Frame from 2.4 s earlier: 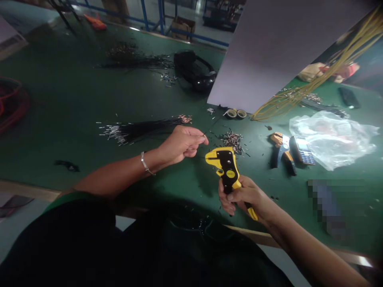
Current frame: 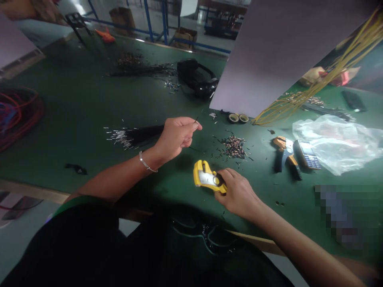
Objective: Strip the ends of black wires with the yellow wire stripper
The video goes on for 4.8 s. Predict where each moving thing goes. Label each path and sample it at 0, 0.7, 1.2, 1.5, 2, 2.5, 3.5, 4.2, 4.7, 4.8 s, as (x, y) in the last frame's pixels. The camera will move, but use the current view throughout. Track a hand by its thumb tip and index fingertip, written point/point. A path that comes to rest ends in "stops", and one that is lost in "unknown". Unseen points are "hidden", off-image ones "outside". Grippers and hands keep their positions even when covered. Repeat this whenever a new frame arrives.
yellow and black wire stripper: (214, 182) (206, 179) (199, 183) stops
thin black wire: (195, 121) (201, 125) (203, 127) (208, 133) (206, 131) (215, 144) (201, 127) (213, 150) stops
left hand: (199, 125)/(200, 130) (199, 130)/(205, 134) (202, 133)/(207, 137) (207, 138)/(212, 143) (209, 136)/(213, 140) (216, 151)/(219, 157) (206, 133)/(207, 138) (218, 155)/(217, 159) (220, 157)/(211, 162) (219, 156)/(208, 162)
right hand: (219, 190)/(216, 181) (209, 187)/(207, 176) (206, 183)/(205, 176) (205, 165)/(203, 164) (209, 165)/(207, 167) (216, 162)/(221, 170) (219, 170)/(216, 170) (219, 167)/(218, 174) (217, 161)/(217, 172) (216, 161)/(217, 171)

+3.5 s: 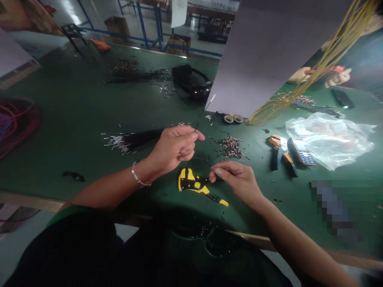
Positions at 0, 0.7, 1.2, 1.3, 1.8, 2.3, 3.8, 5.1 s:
yellow and black wire stripper: (199, 186) (199, 186) (199, 186) (199, 186) (199, 186) (198, 186) (238, 199) (241, 206)
thin black wire: (196, 130) (209, 151) (207, 152) (207, 151) (205, 151) (193, 131) (208, 136) (214, 141)
left hand: (200, 135)/(202, 140) (213, 155)/(213, 160) (215, 158)/(207, 163) (214, 157)/(204, 163) (211, 157)/(212, 157) (198, 132)/(205, 138) (215, 140)/(223, 145) (220, 148)/(228, 154)
right hand: (216, 171)/(212, 171) (215, 168)/(215, 174) (213, 161)/(213, 172) (212, 162)/(213, 172) (216, 157)/(215, 166) (207, 196)/(203, 178) (238, 230)/(221, 203) (237, 233)/(221, 215)

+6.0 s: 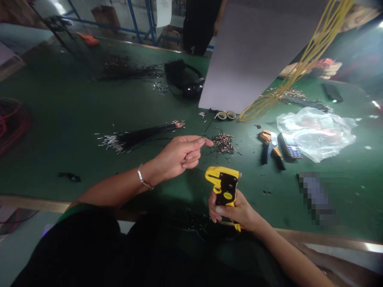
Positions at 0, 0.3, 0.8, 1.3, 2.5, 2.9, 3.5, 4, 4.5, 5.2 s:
yellow and black wire stripper: (227, 194) (223, 190) (225, 180) (225, 182) (221, 174) (219, 170) (214, 163) (221, 174) (233, 169) (219, 150)
thin black wire: (202, 137) (200, 134) (200, 135) (199, 135) (197, 131) (200, 136) (201, 135) (194, 127) (189, 123) (194, 130)
left hand: (206, 142)/(212, 146) (204, 138)/(208, 143) (204, 139)/(207, 145) (205, 139)/(205, 145) (200, 134)/(201, 140) (205, 140)/(205, 146) (204, 140)/(205, 147) (195, 129)/(196, 135) (194, 127)/(197, 133) (201, 132)/(201, 140)
right hand: (215, 210)/(214, 206) (209, 204)/(213, 200) (215, 193)/(216, 188) (217, 196)/(217, 192) (215, 188)/(215, 182) (215, 182)/(215, 178) (207, 174)/(208, 169) (214, 188)/(214, 183) (222, 181)/(222, 174) (203, 159)/(207, 153)

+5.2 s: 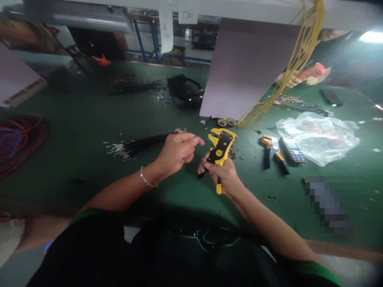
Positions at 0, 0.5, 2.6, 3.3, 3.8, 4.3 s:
yellow and black wire stripper: (220, 154) (219, 158) (231, 159) (226, 166) (223, 167) (224, 172)
left hand: (202, 138)/(202, 145) (196, 133)/(199, 139) (161, 141)/(163, 138) (196, 170)/(198, 173) (193, 173)/(195, 176) (188, 224)/(208, 215)
right hand: (204, 163)/(208, 157) (204, 168)/(207, 162) (216, 166)/(221, 162) (212, 177)/(215, 169) (210, 179)/(213, 171) (210, 183)/(212, 176)

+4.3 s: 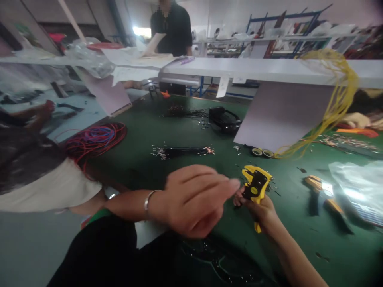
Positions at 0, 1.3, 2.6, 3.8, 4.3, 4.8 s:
yellow and black wire stripper: (256, 191) (297, 230) (283, 222) (263, 180) (258, 183) (258, 183)
thin black wire: hidden hidden hidden (227, 178) (226, 180) (220, 186)
left hand: (225, 203)/(243, 198) (240, 219)/(238, 220) (228, 180)/(224, 181) (228, 183)/(228, 190) (227, 184)/(226, 190) (226, 190)/(227, 197)
right hand: (240, 197)/(242, 193) (285, 241)/(281, 230) (270, 235)/(267, 223) (247, 186)/(250, 180) (243, 187)/(245, 184) (242, 187)/(246, 184)

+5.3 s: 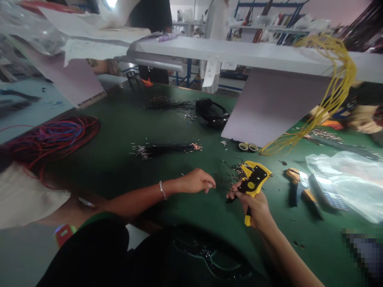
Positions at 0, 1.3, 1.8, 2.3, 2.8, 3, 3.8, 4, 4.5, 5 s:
yellow and black wire stripper: (252, 186) (251, 188) (246, 190) (243, 190) (247, 188) (246, 188) (240, 196) (238, 199) (237, 199) (237, 201)
thin black wire: (206, 181) (204, 170) (207, 171) (214, 174) (218, 183) (209, 182) (208, 173) (208, 174) stops
left hand: (210, 187)/(215, 191) (215, 176)/(219, 182) (217, 174)/(220, 189) (219, 179)/(216, 193) (224, 192)/(225, 197) (225, 201)/(221, 201) (213, 180)/(211, 180) (214, 182)/(212, 183) (215, 185)/(213, 185) (212, 186)/(210, 186)
right hand: (236, 192)/(239, 187) (235, 195)/(237, 190) (231, 197)/(233, 191) (227, 197)/(230, 193) (231, 195)/(233, 191) (231, 197)/(233, 191) (235, 217)/(228, 204) (235, 221)/(226, 207) (232, 220)/(226, 209) (232, 222)/(227, 212)

